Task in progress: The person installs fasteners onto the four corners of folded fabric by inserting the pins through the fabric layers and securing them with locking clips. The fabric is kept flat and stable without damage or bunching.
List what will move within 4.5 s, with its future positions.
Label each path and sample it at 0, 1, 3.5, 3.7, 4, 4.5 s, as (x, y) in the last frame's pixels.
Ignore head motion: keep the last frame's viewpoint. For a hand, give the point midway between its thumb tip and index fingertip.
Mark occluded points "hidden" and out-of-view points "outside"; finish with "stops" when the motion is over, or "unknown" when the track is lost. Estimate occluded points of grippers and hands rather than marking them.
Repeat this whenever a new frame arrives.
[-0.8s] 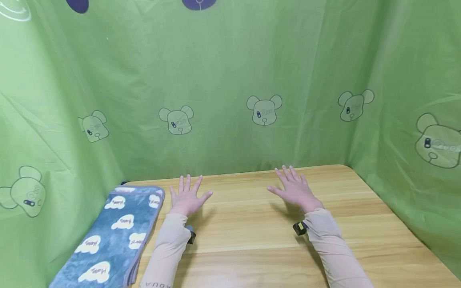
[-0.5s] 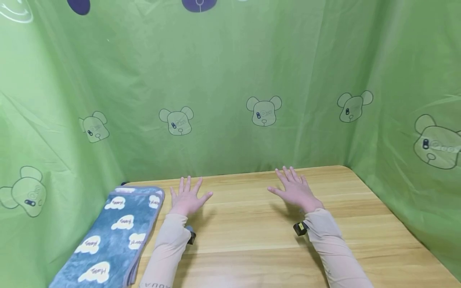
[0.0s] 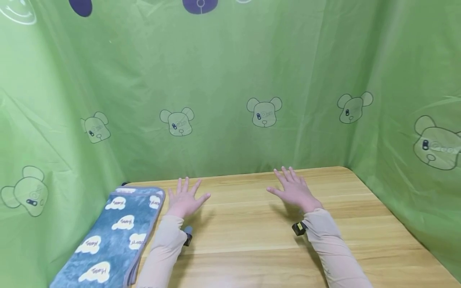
folded blue bear-print fabric: (116, 237) (116, 237) (116, 235) (118, 234) (120, 229) (129, 214)
left hand: (217, 185) (157, 212) unknown
right hand: (282, 178) (231, 181) (165, 197) (164, 193) (168, 187) (179, 172)

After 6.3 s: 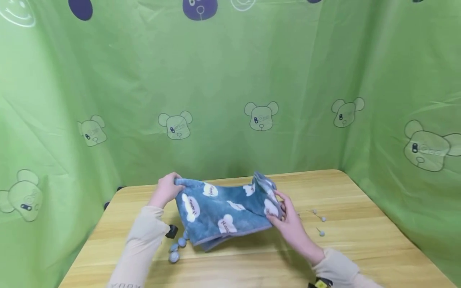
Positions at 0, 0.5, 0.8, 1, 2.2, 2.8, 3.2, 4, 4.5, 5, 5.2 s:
folded blue bear-print fabric: (226, 210) (234, 227) (236, 228) (236, 228) (243, 226) (249, 224) stops
left hand: (195, 183) (204, 197) (200, 197) (199, 199) (208, 201) (217, 205) (218, 241) (211, 252) (221, 245) (236, 219) (246, 216)
right hand: (281, 202) (294, 216) (293, 189) (284, 178) (284, 196) (284, 190) (281, 201) (283, 205) (286, 200) (309, 189) (319, 194)

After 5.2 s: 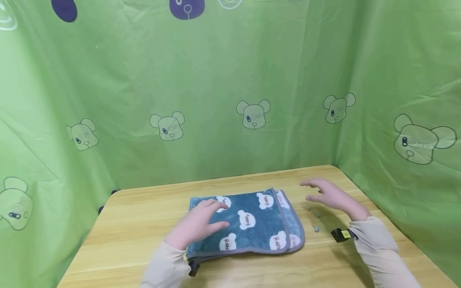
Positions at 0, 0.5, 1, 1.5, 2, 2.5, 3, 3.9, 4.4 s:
small gray-headed pin: (316, 229) (316, 229) (315, 230) (315, 231) (314, 231) (314, 231) (305, 215) (260, 205) (257, 203)
left hand: (240, 215) (275, 234) (286, 252) (284, 246) (281, 248) (284, 238) (274, 211) (261, 196) (261, 196)
right hand: (312, 191) (325, 219) (327, 231) (326, 232) (325, 231) (325, 231) (314, 216) (270, 204) (267, 203)

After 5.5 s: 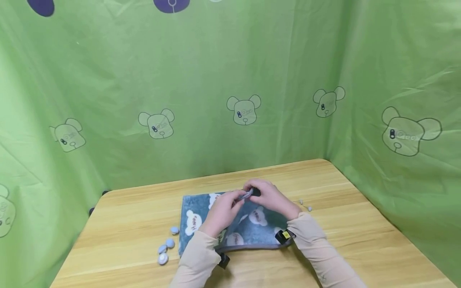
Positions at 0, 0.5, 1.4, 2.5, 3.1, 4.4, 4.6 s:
round light blue locking clip: (174, 230) (174, 230) (174, 231) (201, 201) (231, 189) (238, 190) (239, 191)
left hand: (257, 196) (242, 197) (190, 227) (216, 199) (245, 186) (252, 188) (253, 189)

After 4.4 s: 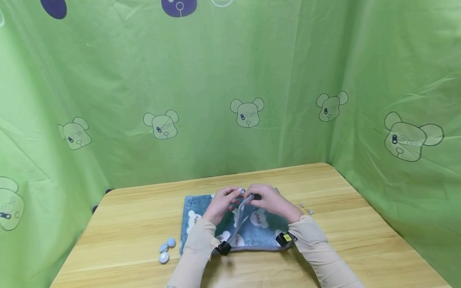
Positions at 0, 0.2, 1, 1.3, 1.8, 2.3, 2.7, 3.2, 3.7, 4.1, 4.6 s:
left hand: (254, 189) (255, 190) (256, 192) (259, 199) (251, 191) (233, 195) (228, 201) (211, 198) (228, 210) (252, 223) (282, 241)
right hand: (256, 199) (256, 199) (257, 198) (258, 197) (257, 191) (278, 173) (297, 170) (314, 186) (318, 210) (319, 214) (318, 215)

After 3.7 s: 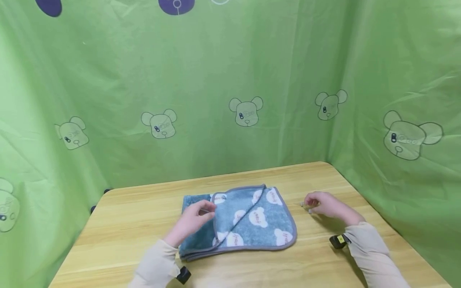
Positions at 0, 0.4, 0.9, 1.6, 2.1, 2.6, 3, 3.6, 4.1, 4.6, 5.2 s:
small gray-headed pin: (310, 211) (309, 212) (309, 213) (308, 214) (308, 214) (306, 208) (289, 204) (272, 205) (266, 202) hidden hidden
left hand: (228, 210) (251, 222) (281, 240) (285, 240) (284, 228) (273, 208) (270, 199) (269, 197) (270, 198) stops
right hand: (317, 209) (318, 213) (317, 214) (317, 215) (318, 214) (314, 209) (297, 205) (281, 204) (275, 199) (272, 186) (272, 192)

